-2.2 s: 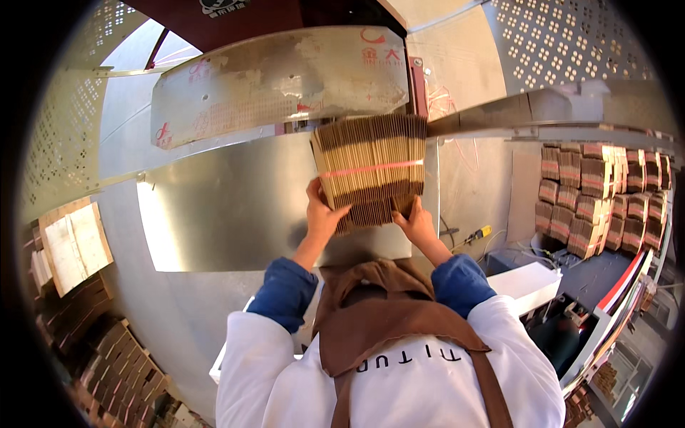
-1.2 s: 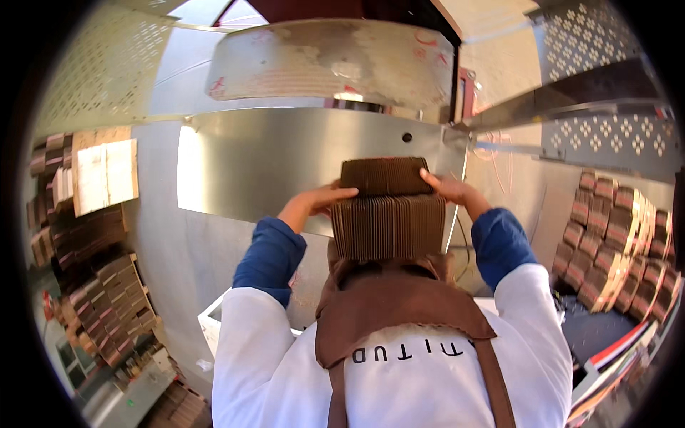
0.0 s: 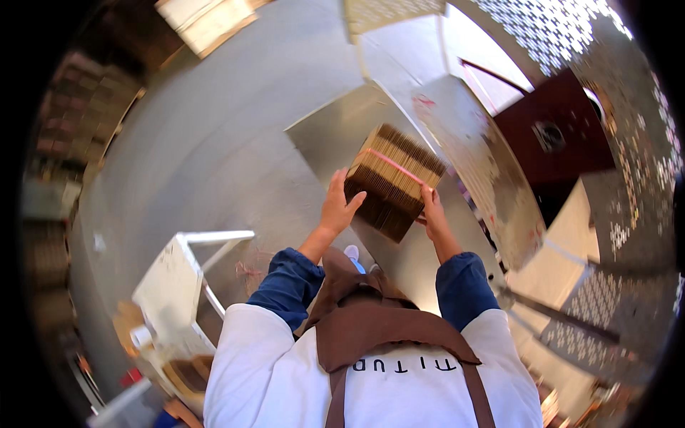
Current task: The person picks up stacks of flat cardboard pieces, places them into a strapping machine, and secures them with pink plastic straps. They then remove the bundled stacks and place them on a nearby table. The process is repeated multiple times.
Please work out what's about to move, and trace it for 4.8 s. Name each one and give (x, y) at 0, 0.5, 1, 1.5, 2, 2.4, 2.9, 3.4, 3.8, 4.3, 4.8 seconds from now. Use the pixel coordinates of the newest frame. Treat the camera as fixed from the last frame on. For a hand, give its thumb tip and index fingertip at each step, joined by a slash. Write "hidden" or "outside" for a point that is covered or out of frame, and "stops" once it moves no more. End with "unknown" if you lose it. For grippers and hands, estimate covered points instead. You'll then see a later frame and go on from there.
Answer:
strapped cardboard bundle: (393, 182) (357, 133) stops
stack of flat cardboard blanks: hidden (201, 365) (201, 365) (201, 365) (201, 365) (201, 365) (201, 365) (207, 370) (214, 386) (218, 384) (274, 413)
left hand: (363, 194)/(343, 171) (306, 342)/(302, 347) (294, 343)/(298, 344) (293, 355)/(290, 355) (292, 365)/(301, 363) (293, 366)/(302, 362) (292, 396)/(298, 391) (251, 417)/(256, 411) (243, 412)/(238, 408) (242, 398)/(234, 411) (284, 410)/outside
right hand: (429, 187)/(427, 189) (387, 224)/(385, 231) (342, 214)/(347, 216) (260, 261)/(267, 258) (207, 288)/(211, 284) (205, 300)/(210, 296) (180, 303)/(191, 299) (169, 329)/(182, 331) (191, 357)/(193, 352) (200, 348)/(205, 345) (243, 406)/(250, 403)

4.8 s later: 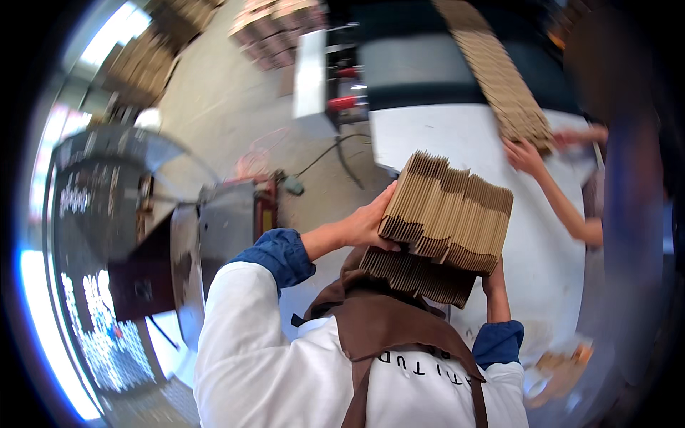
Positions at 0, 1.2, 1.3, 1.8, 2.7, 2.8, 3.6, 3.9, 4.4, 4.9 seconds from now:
stack of flat cardboard blanks: (439, 227) (241, 242) (241, 243) (225, 237) (196, 229) (197, 230) (220, 227) (219, 227) (208, 229) (205, 227)
left hand: (394, 249)/(396, 181) (224, 262)/(242, 266) (225, 262)/(241, 265) (212, 259)/(218, 259) (227, 247)/(212, 261) (225, 247)/(215, 261) (230, 244)/(219, 258) (228, 246)/(214, 258) (215, 248)/(205, 259) (210, 246)/(200, 258)
right hand: (487, 244)/(481, 237) (237, 207)/(257, 207) (235, 206)/(255, 207) (210, 201)/(226, 198) (177, 241)/(169, 241) (182, 246)/(173, 248) (233, 211)/(228, 197) (236, 213)/(232, 198) (225, 215)/(220, 203) (220, 214)/(216, 201)

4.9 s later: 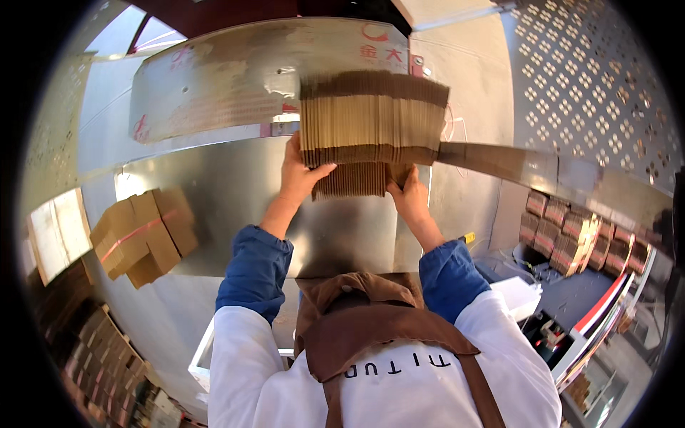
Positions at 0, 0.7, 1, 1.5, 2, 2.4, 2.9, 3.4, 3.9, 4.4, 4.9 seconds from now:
stack of flat cardboard blanks: (369, 131) (379, 121) (381, 120) (378, 121) (379, 120) (374, 122) (376, 122) (373, 169) (342, 238) (345, 242) (339, 218)
left hand: (332, 166)/(307, 131) (336, 160)/(311, 124) (337, 159)/(312, 125) (339, 159)/(313, 123) (336, 158)/(312, 123) (337, 159)/(313, 125) (339, 156)/(315, 122) (339, 216)/(309, 181) (316, 274)/(280, 221) (308, 232)/(303, 221) (267, 217)/(275, 211)
right hand: (389, 182)/(412, 164) (390, 183)/(414, 164) (391, 182)/(415, 163) (388, 182)/(413, 164) (389, 181)/(411, 164) (386, 182)/(412, 164) (386, 180)/(413, 162) (388, 223)/(409, 203) (382, 261)/(407, 194) (401, 212)/(391, 198) (362, 263)/(367, 230)

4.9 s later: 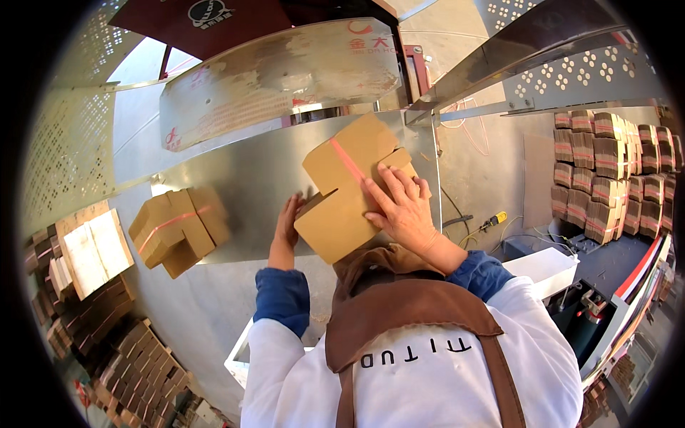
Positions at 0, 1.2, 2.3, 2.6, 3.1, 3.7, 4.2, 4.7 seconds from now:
strapped cardboard bundle: (173, 231) (167, 231) (263, 197) (251, 186) (252, 173) (275, 168) (275, 169) (282, 167)
stack of flat cardboard blanks: (355, 187) (403, 136) (403, 136) (391, 138) (391, 156) (375, 163) (373, 165) (380, 165)
left hand: (293, 197)/(302, 195) (157, 244)/(147, 242) (219, 216)/(214, 206) (212, 195)/(210, 186) (210, 172)/(220, 166) (232, 171)/(232, 161) (234, 170)/(232, 158) (235, 175)/(239, 166)
right hand: (374, 217)/(370, 181) (244, 205)/(251, 179) (255, 242)/(222, 208) (431, 123)/(455, 107) (423, 175)/(435, 158) (407, 174)/(421, 161) (408, 181)/(420, 169) (416, 184)/(424, 181)

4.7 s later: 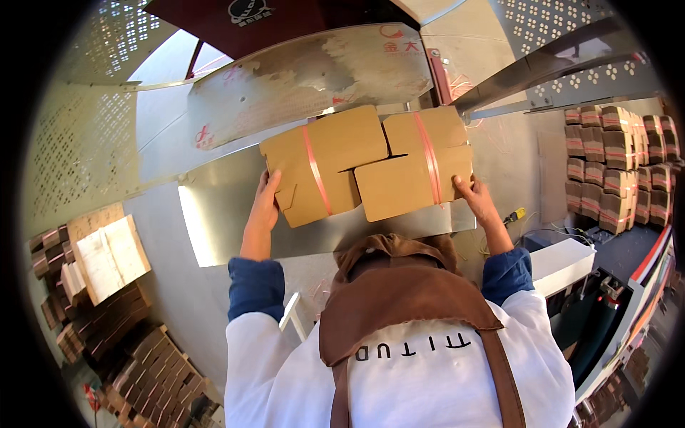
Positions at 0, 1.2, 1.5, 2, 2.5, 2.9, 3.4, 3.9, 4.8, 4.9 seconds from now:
strapped cardboard bundle: (322, 164) (324, 96) (322, 102) (321, 92) (324, 93) (328, 92) (326, 90) (330, 89) (327, 94) (326, 96)
stack of flat cardboard blanks: (415, 162) (407, 101) (409, 104) (415, 95) (417, 97) (419, 97) (416, 96) (419, 94) (407, 93) (407, 95)
left hand: (280, 170)/(279, 163) (284, 114)/(287, 117) (289, 115)/(292, 118) (282, 97)/(294, 103) (281, 113)/(293, 112) (287, 112)/(295, 115) (286, 108)/(293, 112) (284, 109)/(290, 113) (287, 106)/(295, 107) (287, 109)/(296, 110)
right hand: (455, 177)/(458, 175) (452, 119)/(464, 121) (445, 131)/(455, 110) (376, 95)/(373, 71) (381, 115)/(372, 95) (377, 117)/(371, 97) (374, 114)/(368, 98) (371, 116)/(366, 98) (430, 85)/(442, 67) (431, 88)/(443, 70)

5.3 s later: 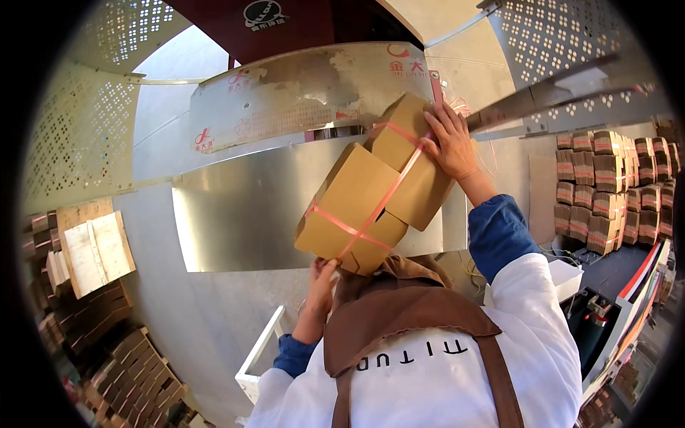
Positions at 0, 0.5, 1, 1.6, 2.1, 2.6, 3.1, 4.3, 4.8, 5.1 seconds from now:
strapped cardboard bundle: (351, 212) (351, 212) (342, 254) (226, 266) (200, 270) (216, 275) stops
stack of flat cardboard blanks: (413, 158) (421, 159) (367, 176) (193, 203) (161, 228) (173, 227) stops
stack of flat cardboard blanks: hidden hidden hidden hidden hidden (354, 422) (354, 422) (368, 427) (316, 394) (343, 304)
left hand: (322, 255)/(315, 245) (335, 173)/(330, 170) (304, 223)/(305, 215) (205, 248)/(217, 240) (186, 276)/(195, 266) (359, 334)/(370, 331) (356, 381)/(358, 390) (396, 414)/(395, 417) (351, 401)/(328, 402) (323, 337)/(305, 313)
right hand: (426, 139)/(433, 113) (419, 182)/(426, 170) (398, 193)/(396, 182) (238, 198)/(253, 183) (198, 207)/(215, 197) (336, 224)/(342, 223) (276, 304)/(279, 294) outside/(336, 424) (284, 362)/(279, 348) (338, 236)/(345, 234)

